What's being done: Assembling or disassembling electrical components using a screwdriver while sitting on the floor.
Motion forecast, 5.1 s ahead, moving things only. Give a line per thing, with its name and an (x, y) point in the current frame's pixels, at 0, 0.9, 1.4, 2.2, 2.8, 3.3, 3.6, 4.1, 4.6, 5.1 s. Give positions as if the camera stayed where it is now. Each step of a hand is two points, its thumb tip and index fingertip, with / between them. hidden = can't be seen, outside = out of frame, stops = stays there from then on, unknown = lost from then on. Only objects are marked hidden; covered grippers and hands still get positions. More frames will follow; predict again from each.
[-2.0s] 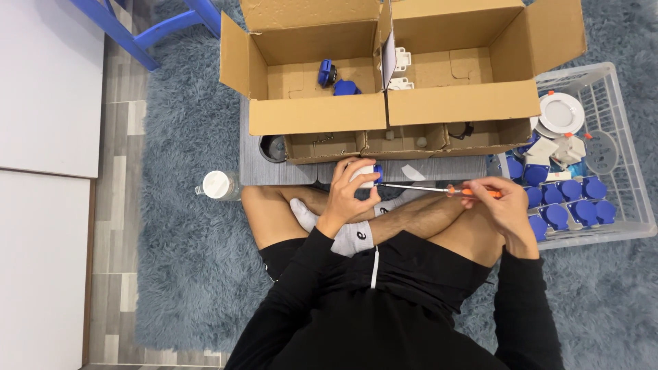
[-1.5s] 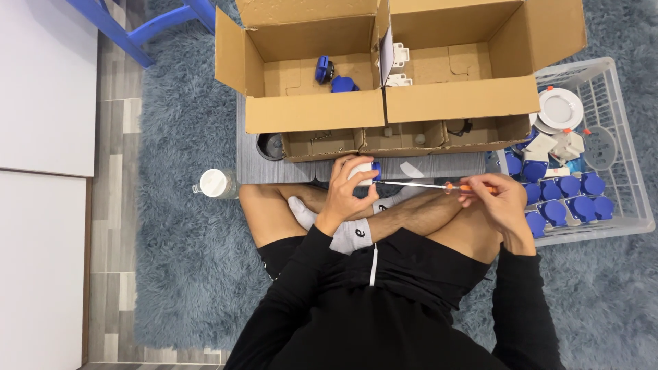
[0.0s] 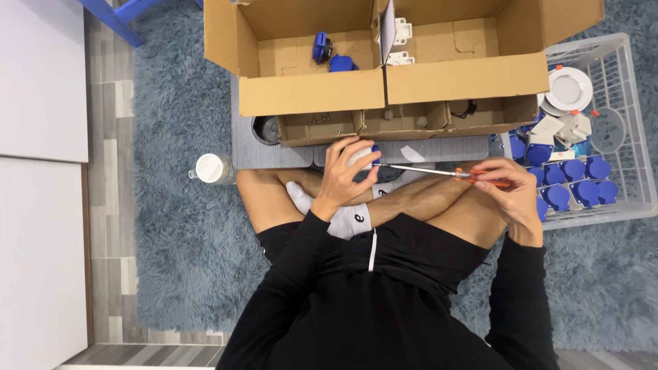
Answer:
orange-handled screwdriver: (450, 174) (459, 164) (459, 162) (446, 172) stops
left hand: (376, 165)/(380, 155) (357, 150)/(344, 146) (370, 169)/(367, 144) (376, 167)/(372, 158) (375, 167)/(378, 156) stops
right hand: (472, 182)/(477, 174) (490, 174)/(489, 168) (500, 165)/(497, 162) (483, 169)/(482, 166) (480, 162)/(477, 167) (467, 178)/(469, 165) (469, 166)/(459, 170) (461, 181)/(466, 162) (465, 177)/(468, 164) (463, 173)/(466, 165)

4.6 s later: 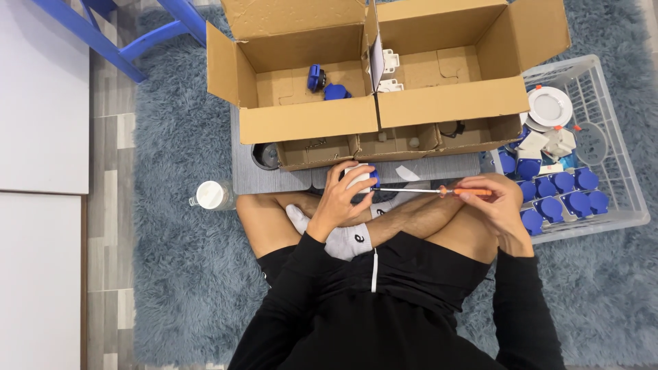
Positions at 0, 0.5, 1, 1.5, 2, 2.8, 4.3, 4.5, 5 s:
orange-handled screwdriver: (436, 191) (437, 191) (436, 194) (436, 197) (435, 199) (439, 202) (442, 174) (435, 169) (433, 162)
left hand: (374, 192)/(378, 181) (375, 191)/(378, 180) (372, 193)/(376, 182) (373, 194)/(378, 182) (373, 195)/(378, 184) (374, 193)/(377, 188) (335, 152)/(334, 150) (330, 151)/(331, 147) (375, 193)/(369, 177)
right hand: (459, 196)/(461, 183) (457, 191)/(459, 183) (461, 187)/(457, 187) (464, 188)/(456, 187) (466, 191)/(457, 192) (463, 208)/(466, 201) (465, 180)/(472, 173) (454, 172)/(459, 169) (451, 164)/(451, 167)

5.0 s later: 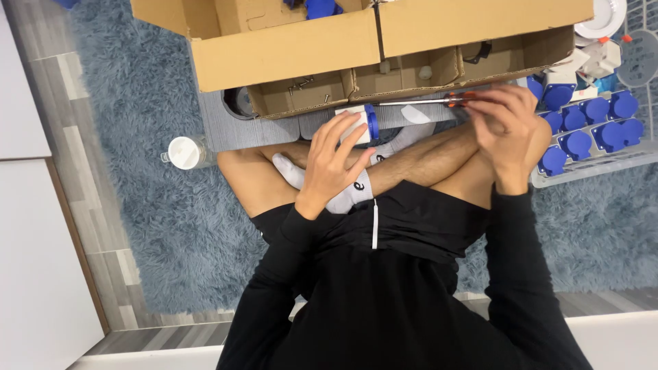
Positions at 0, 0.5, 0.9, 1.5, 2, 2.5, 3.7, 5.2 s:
orange-handled screwdriver: (445, 101) (443, 102) (443, 102) (443, 102) (443, 102) (443, 102) (442, 112) (433, 171)
blue lidded socket with black back: (371, 122) (371, 123) (384, 131) (369, 174) (367, 177) (312, 166) (333, 173) (342, 161)
thin black gasket: hidden hidden hidden (377, 162) (378, 167) hidden (477, 66) (477, 66)
left hand: (373, 146)/(365, 128) (362, 143)/(363, 127) (362, 143)/(362, 131) (349, 170)/(371, 159) (354, 176)/(368, 158) (303, 175)/(307, 144) (336, 194)/(317, 162) (365, 159)/(346, 138)
right hand: (468, 102)/(468, 107) (369, 142)/(368, 113) (378, 148)/(391, 119) (365, 193)/(373, 157) (385, 174)/(382, 172) (544, 67)/(547, 55) (450, 115)/(428, 112) (416, 165)/(392, 165)

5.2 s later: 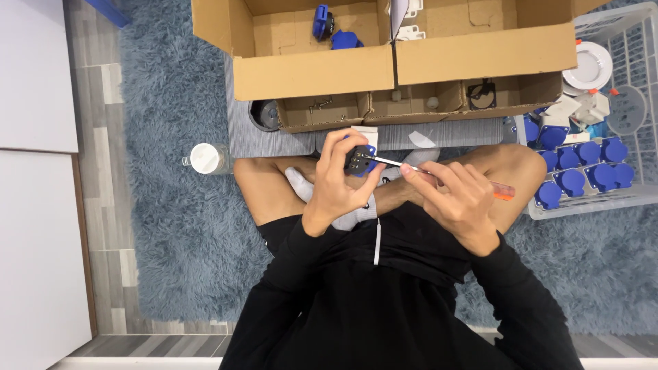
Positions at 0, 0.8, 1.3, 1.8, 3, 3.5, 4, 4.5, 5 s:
orange-handled screwdriver: (440, 177) (421, 182) (424, 176) (423, 181) (435, 168) (451, 135) stops
blue lidded socket with black back: (360, 160) (357, 156) (358, 154) (348, 153) (345, 151) (340, 155) (354, 159) (371, 172) (375, 179)
left hand: (380, 162)/(366, 140) (376, 154)/(361, 135) (375, 161)/(368, 139) (370, 149)/(356, 137) (364, 148)/(349, 133) (351, 166)/(343, 136) (336, 148)/(357, 142) (352, 157)/(375, 148) (356, 163)/(383, 169)
right hand: (425, 171)/(404, 169) (405, 177)/(392, 166) (410, 171)/(392, 172) (402, 175)/(391, 168) (424, 162)/(411, 155) (440, 135)/(422, 134) (430, 140)/(425, 133) (360, 185)/(372, 151) (402, 157)/(392, 166)

